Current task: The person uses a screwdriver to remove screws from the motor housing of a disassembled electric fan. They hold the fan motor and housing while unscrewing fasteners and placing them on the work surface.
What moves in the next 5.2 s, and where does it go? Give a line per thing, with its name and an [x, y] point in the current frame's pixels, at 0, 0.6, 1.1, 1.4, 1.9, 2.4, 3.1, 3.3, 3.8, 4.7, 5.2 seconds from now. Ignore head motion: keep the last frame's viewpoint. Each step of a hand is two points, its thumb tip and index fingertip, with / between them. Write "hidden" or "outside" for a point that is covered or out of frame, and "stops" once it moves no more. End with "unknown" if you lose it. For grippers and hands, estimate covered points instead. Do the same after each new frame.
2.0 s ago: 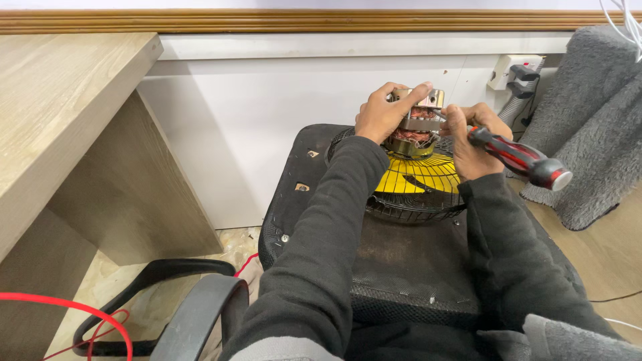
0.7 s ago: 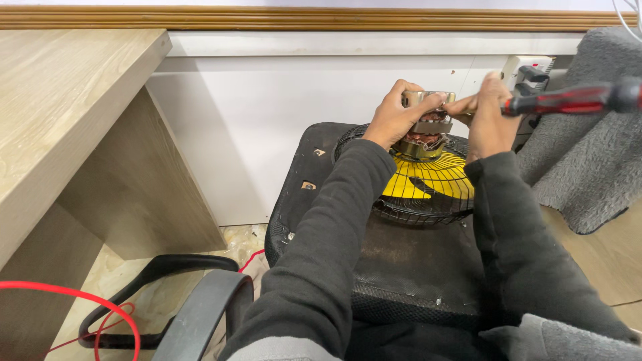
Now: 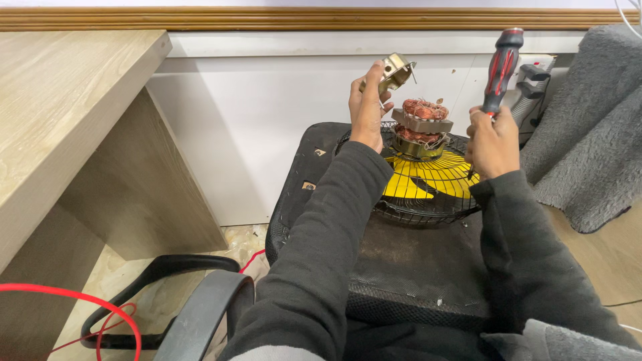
red and black screwdriver: [493, 98] [500, 54] [461, 114] [517, 62] [485, 93] [483, 67] [461, 80] [443, 98] [462, 88] [475, 120] [472, 110]
brass-colored motor end cover: [392, 74] [383, 76] [383, 77] [368, 75] [367, 77] [364, 75] [367, 77] [367, 77] [372, 74] [382, 77] [381, 77]
left hand: [378, 70]/[380, 77] [373, 68]/[369, 81] [373, 71]/[366, 82] [356, 70]/[358, 82] [351, 71]/[354, 83] [349, 71]/[353, 83] [352, 74]/[357, 84] [354, 74]/[357, 86] [350, 74]/[364, 82] [351, 73]/[373, 74] [349, 73]/[373, 75]
right hand: [474, 114]/[477, 112] [508, 77]/[507, 81] [497, 102]/[496, 104] [508, 88]/[509, 93] [506, 106]/[506, 105] [493, 100]/[490, 93] [484, 84]/[482, 86] [480, 92]/[477, 90] [491, 99]/[487, 97] [490, 136]/[494, 129] [491, 120]/[492, 120]

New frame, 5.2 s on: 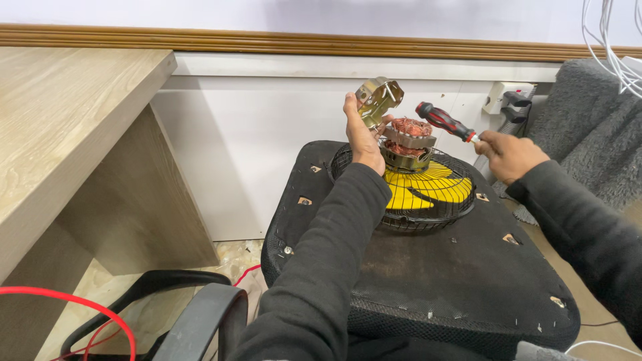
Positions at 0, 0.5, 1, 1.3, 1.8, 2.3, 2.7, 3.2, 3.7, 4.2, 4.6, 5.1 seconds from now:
red and black screwdriver: [462, 132] [438, 109] [455, 79] [464, 126] [482, 124] [487, 112] [466, 120] [460, 136] [452, 128] [475, 135] [479, 102] [424, 130]
brass-colored motor end cover: [378, 99] [360, 97] [366, 95] [364, 96] [370, 98] [382, 102] [380, 101] [374, 103] [347, 100] [354, 122] [364, 101] [360, 108]
left hand: [349, 95]/[370, 97] [337, 102]/[351, 105] [343, 100]/[356, 105] [342, 102]/[356, 106] [348, 99]/[360, 105] [368, 96]/[372, 111] [365, 96]/[370, 112] [355, 101]/[362, 111] [326, 94]/[336, 107] [336, 110]/[338, 128] [342, 91]/[353, 104] [334, 105]/[351, 112]
right hand: [481, 143]/[481, 143] [475, 116]/[466, 115] [489, 98]/[482, 99] [494, 142]/[487, 139] [507, 138]/[506, 149] [497, 129]/[490, 145] [481, 137]/[473, 150] [478, 147]/[472, 159] [460, 149]/[454, 161] [482, 151]/[470, 160] [488, 126]/[477, 131] [449, 140]/[440, 151]

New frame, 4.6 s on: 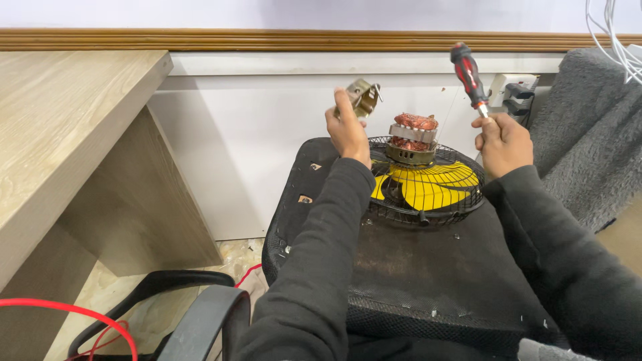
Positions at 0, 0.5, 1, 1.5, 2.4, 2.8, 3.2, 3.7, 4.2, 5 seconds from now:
red and black screwdriver: [478, 96] [422, 126] [463, 109] [501, 48] [511, 17] [516, 18] [518, 45] [456, 122] [454, 127] [485, 65]
brass-colored motor end cover: [361, 99] [357, 106] [373, 102] [390, 112] [384, 110] [385, 110] [385, 110] [372, 111] [371, 122] [375, 100]
left hand: [338, 89]/[351, 102] [330, 104]/[349, 111] [384, 96]/[367, 100] [410, 111]/[380, 109] [403, 109]/[375, 112] [405, 108]/[374, 111] [405, 108]/[374, 111] [387, 100]/[364, 113] [388, 125]/[359, 118] [393, 98]/[366, 100]
right hand: [488, 121]/[476, 126] [448, 136]/[439, 147] [463, 135]/[458, 129] [485, 39]/[484, 62] [488, 14]/[495, 30] [497, 10]/[502, 25] [492, 38]/[496, 52] [438, 128]/[443, 136] [443, 138]/[446, 140] [458, 56]/[465, 72]

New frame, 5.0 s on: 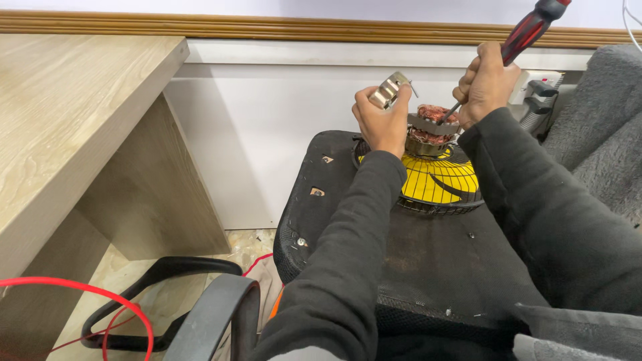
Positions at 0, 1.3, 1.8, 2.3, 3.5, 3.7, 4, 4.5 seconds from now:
red and black screwdriver: [507, 55] [511, 14] [506, 25] [492, 45] [476, 107] [445, 141] [431, 142] [498, 140]
brass-colored motor end cover: [389, 90] [395, 105] [398, 106] [399, 109] [404, 115] [391, 108] [393, 102] [368, 115]
left hand: [408, 88]/[379, 90] [417, 105]/[382, 103] [418, 108]/[383, 105] [419, 110]/[385, 107] [424, 117]/[393, 111] [410, 106]/[380, 105] [413, 101]/[383, 100] [385, 113]/[359, 113]
right hand: [478, 45]/[485, 62] outside/[540, 2] [492, 9]/[501, 25] outside/[531, 3] [455, 115]/[462, 128] [432, 150]/[447, 152] [415, 155]/[427, 148] [480, 142]/[481, 138]

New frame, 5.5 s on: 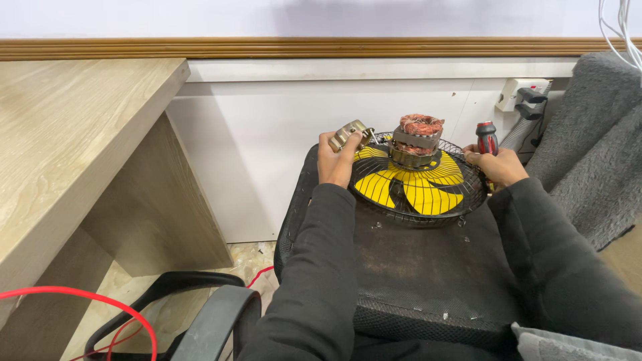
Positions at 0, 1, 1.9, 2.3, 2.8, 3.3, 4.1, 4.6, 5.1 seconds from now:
red and black screwdriver: [488, 146] [531, 59] [492, 52] [501, 56] [484, 50] [490, 53] [476, 92] [454, 136] [463, 141]
brass-colored motor end cover: [348, 135] [382, 111] [388, 116] [391, 112] [390, 112] [392, 118] [376, 118] [360, 118] [360, 110]
left hand: [358, 134]/[343, 136] [397, 105]/[373, 113] [405, 111]/[378, 117] [408, 108]/[377, 115] [409, 109]/[380, 117] [411, 115]/[381, 119] [392, 112]/[366, 119] [370, 108]/[356, 119] [373, 105]/[353, 112]
right hand: [468, 154]/[466, 153] [510, 36]/[520, 62] [467, 48]/[476, 62] [474, 46]/[482, 65] [457, 46]/[465, 64] [461, 49]/[467, 65] [456, 103]/[461, 113] [447, 148]/[458, 146] [458, 151]/[459, 141]

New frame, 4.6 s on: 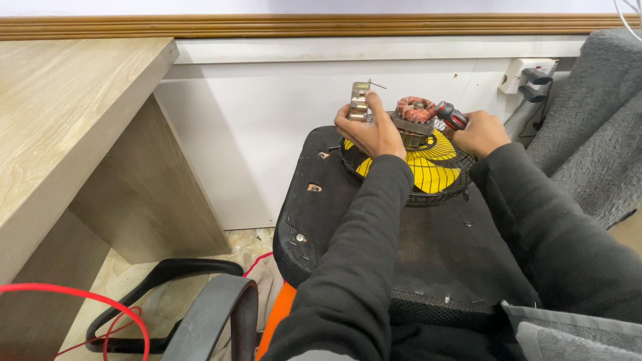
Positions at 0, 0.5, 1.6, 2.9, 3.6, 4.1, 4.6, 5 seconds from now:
red and black screwdriver: [456, 120] [465, 125] [481, 119] [532, 81] [525, 94] [539, 61] [534, 30] [531, 40]
brass-colored motor end cover: [359, 102] [359, 93] [363, 105] [394, 91] [398, 100] [382, 97] [390, 102] [390, 102]
left hand: [370, 91]/[355, 103] [373, 88]/[351, 96] [376, 101]/[353, 104] [395, 88]/[385, 88] [423, 116]/[365, 72] [407, 101]/[351, 81] [413, 106]/[366, 86] [415, 104]/[366, 88]
right hand: [449, 133]/[461, 131] [460, 136]/[461, 126] [466, 128]/[470, 124] [519, 53]/[520, 81] [504, 75]/[510, 100] [515, 40]/[526, 62] [515, 7]/[521, 31] [505, 26]/[517, 38]

